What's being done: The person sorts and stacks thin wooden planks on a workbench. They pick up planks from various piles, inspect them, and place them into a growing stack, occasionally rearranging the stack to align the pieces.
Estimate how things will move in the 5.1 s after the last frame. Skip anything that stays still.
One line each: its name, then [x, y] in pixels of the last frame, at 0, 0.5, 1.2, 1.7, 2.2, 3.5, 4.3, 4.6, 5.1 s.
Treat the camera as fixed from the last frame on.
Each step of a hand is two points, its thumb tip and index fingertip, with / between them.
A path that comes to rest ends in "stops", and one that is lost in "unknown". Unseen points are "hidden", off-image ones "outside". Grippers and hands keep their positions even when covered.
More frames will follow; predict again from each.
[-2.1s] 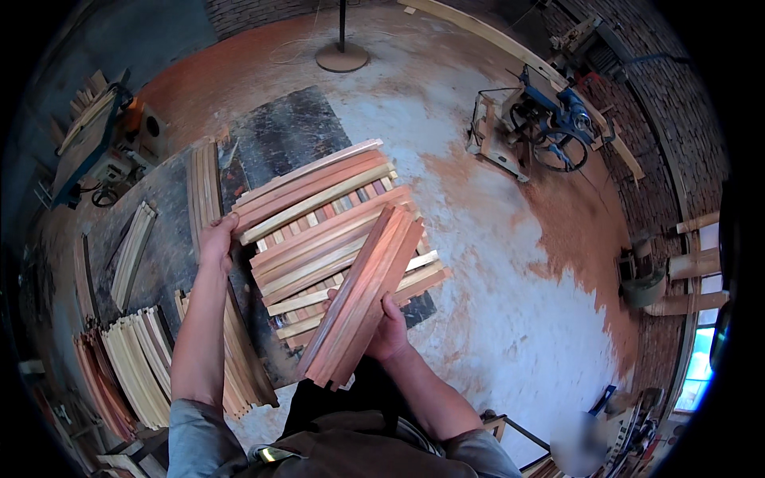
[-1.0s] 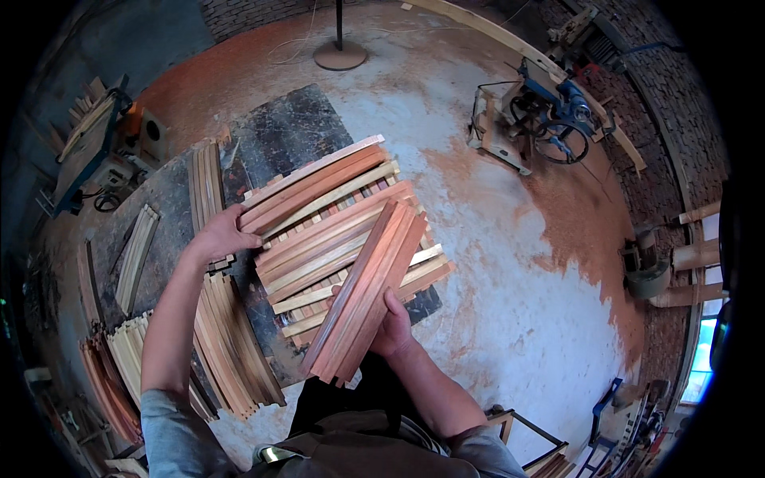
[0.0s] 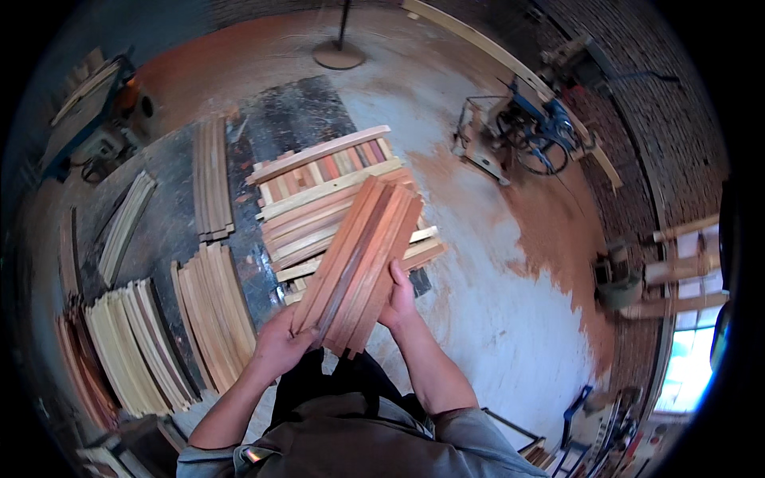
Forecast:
bundle of reddish planks: [361, 265] [383, 280] [207, 345] [82, 384] [76, 382] stops
pair of red-orange planks: [336, 253] [361, 268] [196, 332] [86, 385] [82, 388] hidden hidden hidden hidden
pair of pale yellow planks: [299, 276] [299, 276] [299, 276] [299, 276] [299, 276] [299, 276] [299, 276] [299, 276] [359, 263]
left hand: [315, 329]/[307, 305] [372, 323]/[360, 284] [229, 401]/[196, 366] [113, 417]/[100, 401] [96, 405]/[89, 394] [87, 408]/[80, 403] [274, 324]/[263, 300] [285, 290]/[279, 281] [281, 276]/[279, 282]
right hand: [394, 260]/[369, 256] [415, 258]/[388, 254] [240, 318]/[234, 311] [89, 374]/[94, 372] [77, 372]/[83, 365] [91, 389]/[91, 372] [329, 343]/[324, 340] [369, 324]/[363, 322] [364, 296]/[356, 294]

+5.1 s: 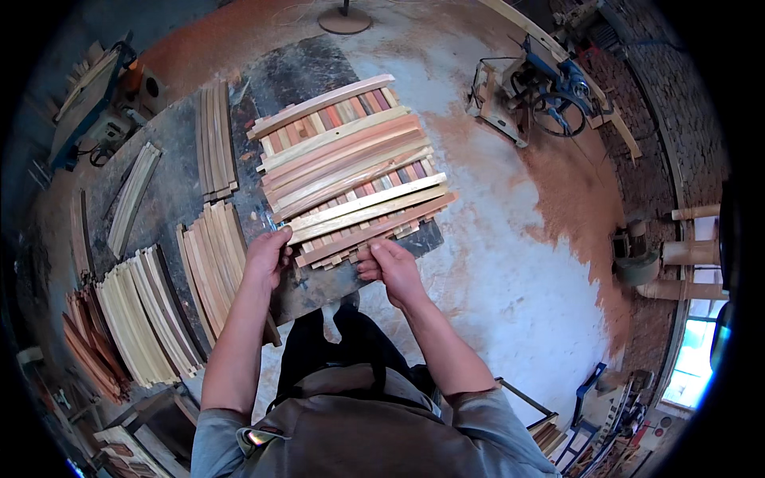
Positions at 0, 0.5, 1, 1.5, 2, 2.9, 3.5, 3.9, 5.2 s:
pair of pale yellow planks: [366, 208] [364, 229] [280, 229] [199, 277] [130, 320] [133, 328] stops
cream and orange streaked plank: [353, 184] [353, 184] [353, 184] [353, 184] [353, 184] [357, 184] [363, 196] stops
left hand: [287, 229]/[286, 235] [310, 299]/[291, 285] [299, 321]/[258, 277] [232, 336]/[206, 323] [158, 359]/[142, 352] [284, 209]/[284, 214] [283, 233]/[286, 234] [295, 241]/[293, 232] [310, 243]/[303, 222]
right hand: [373, 246]/[365, 245] [376, 224]/[350, 221] [276, 263]/[265, 262] [247, 291]/[245, 285] [320, 277]/[315, 280] [383, 248]/[377, 250] [389, 235]/[382, 236] [392, 225]/[383, 236] [398, 231]/[386, 232]

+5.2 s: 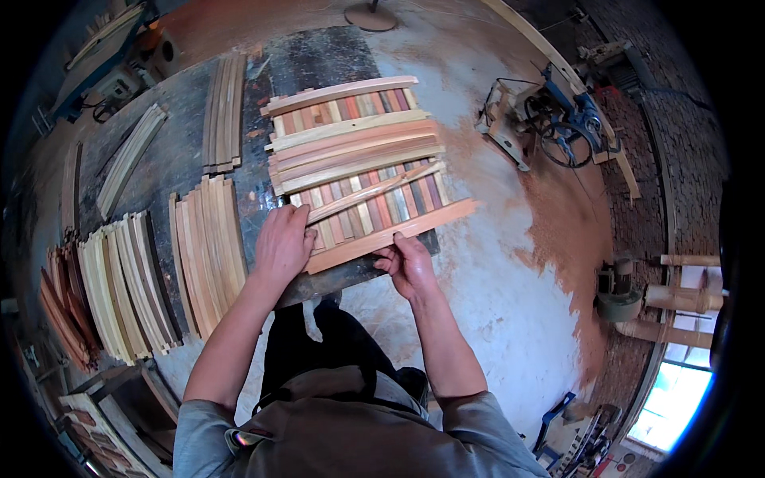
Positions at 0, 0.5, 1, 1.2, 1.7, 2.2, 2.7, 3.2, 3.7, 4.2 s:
cream and orange streaked plank: [371, 191] [366, 210] [255, 215] [231, 225] [233, 229] [250, 281] [225, 223] [237, 232] [275, 270] [271, 266]
salmon plank with dark knot: [392, 235] [394, 244] [353, 238] [312, 234] [274, 246] [256, 245] [236, 236] [247, 256] [265, 291] [248, 281]
left hand: [308, 233]/[304, 209] [300, 267]/[297, 256] [263, 299]/[262, 287] [259, 306]/[256, 293] [258, 313]/[255, 300] [266, 315]/[262, 302] [290, 324]/[248, 293] [156, 295]/[131, 285] [83, 217]/[69, 222] [84, 206]/[63, 210]
right hand: [399, 232]/[386, 232] [398, 244]/[388, 235] [348, 242]/[343, 237] [313, 237]/[305, 237] [281, 237]/[272, 242] [259, 249]/[253, 243] [243, 246]/[241, 245] [255, 271]/[260, 257] [270, 313]/[275, 304] [250, 315]/[261, 306]

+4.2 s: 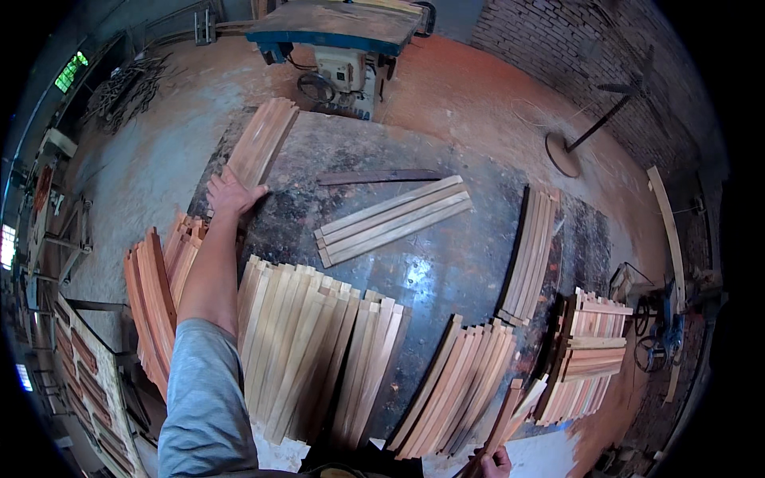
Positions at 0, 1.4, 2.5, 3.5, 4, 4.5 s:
cream and orange streaked plank: [514, 421] [517, 389] [520, 372] [510, 432] [501, 412] [512, 411]
salmon plank with dark knot: [498, 430] [497, 404] [505, 381] [459, 435] [457, 427] [471, 398]
bundle of pinkish-brown planks: [259, 146] [339, 150] [335, 166] stops
left hand: [264, 191]/[223, 166] [347, 205]/[317, 172] [487, 373]/[481, 345] [459, 457]/[460, 448] [453, 451]/[448, 446] [473, 437]/[473, 425]
right hand: [483, 453]/[485, 445] [488, 420]/[489, 415] [502, 387]/[494, 381] [508, 439]/[515, 417] [493, 419]/[502, 409] [469, 450]/[474, 433]

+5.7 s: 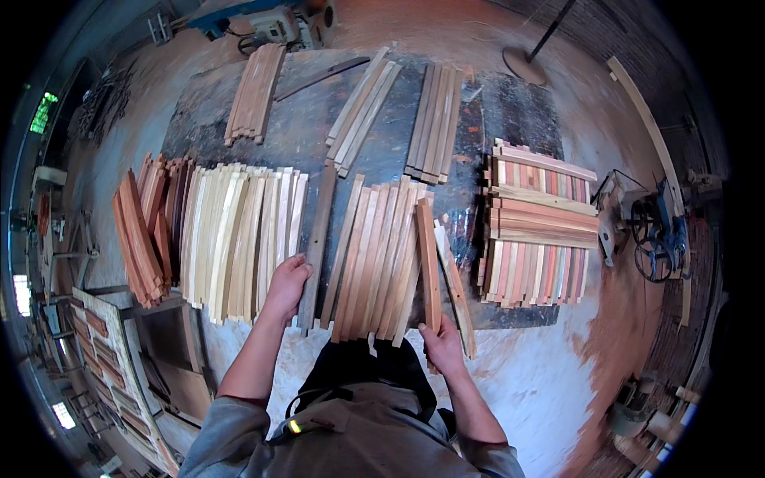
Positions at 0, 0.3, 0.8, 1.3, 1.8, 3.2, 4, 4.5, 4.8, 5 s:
cream and orange streaked plank: [455, 287] [455, 287] [455, 287] [455, 287] [455, 287] [445, 294] [433, 291] [430, 288] [431, 292] [436, 286]
salmon plank with dark knot: [429, 268] [437, 275] [446, 286] [434, 256] [383, 235] [401, 286] [417, 289] [417, 290] [421, 290] [422, 281]
dark grey-brown plank: [317, 245] [308, 203] [342, 100] [340, 106] [338, 113] stops
left hand: [308, 266]/[311, 260] [300, 217]/[307, 214] [322, 131]/[319, 114] [346, 145]/[346, 138] [386, 269]/[391, 269] [402, 316]/[401, 318] [417, 323]/[413, 316] [424, 339]/[414, 306] [420, 345]/[409, 306] [420, 349]/[409, 308]
right hand: [421, 328]/[425, 320] [424, 330]/[428, 323] [427, 339]/[433, 336] [420, 296]/[416, 297] [420, 308]/[433, 286] [450, 307]/[435, 313] [431, 320]/[426, 312] [426, 314]/[418, 310] [417, 316]/[413, 307] [421, 320]/[418, 304]

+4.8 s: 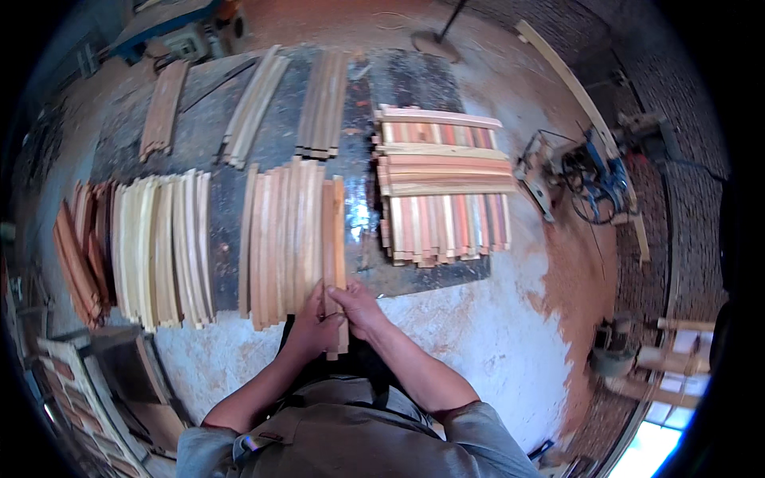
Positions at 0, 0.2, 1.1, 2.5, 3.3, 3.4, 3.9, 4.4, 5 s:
cream and orange streaked plank: [339, 263] [342, 254] [454, 298] [502, 256] [495, 249] [494, 250] [496, 265] [506, 262] [501, 231]
salmon plank with dark knot: [329, 263] [326, 252] [442, 291] [494, 251] [486, 245] [485, 246] [485, 262] [495, 260] [491, 228]
light tan plank: [451, 188] [451, 188] [456, 189] [258, 226] [210, 239] stops
pale yellow plank with knot: [442, 151] [442, 151] [442, 151] [442, 151] [442, 151] [442, 151] [447, 152] [451, 149] [221, 244]
left hand: [340, 318]/[322, 281] [340, 321]/[320, 282] [386, 183]/[380, 186] [261, 289]/[250, 282] [213, 289]/[210, 287] [211, 285]/[207, 282] [387, 152]/[379, 136] [396, 160]/[386, 153] [230, 305]/[219, 300]
right hand: [330, 288]/[325, 281] [331, 291]/[327, 277] [429, 301]/[429, 300] [494, 255]/[487, 256] [483, 254]/[481, 254] [483, 253]/[480, 254] [478, 272]/[477, 271] [488, 271]/[487, 269] [495, 235]/[489, 234]

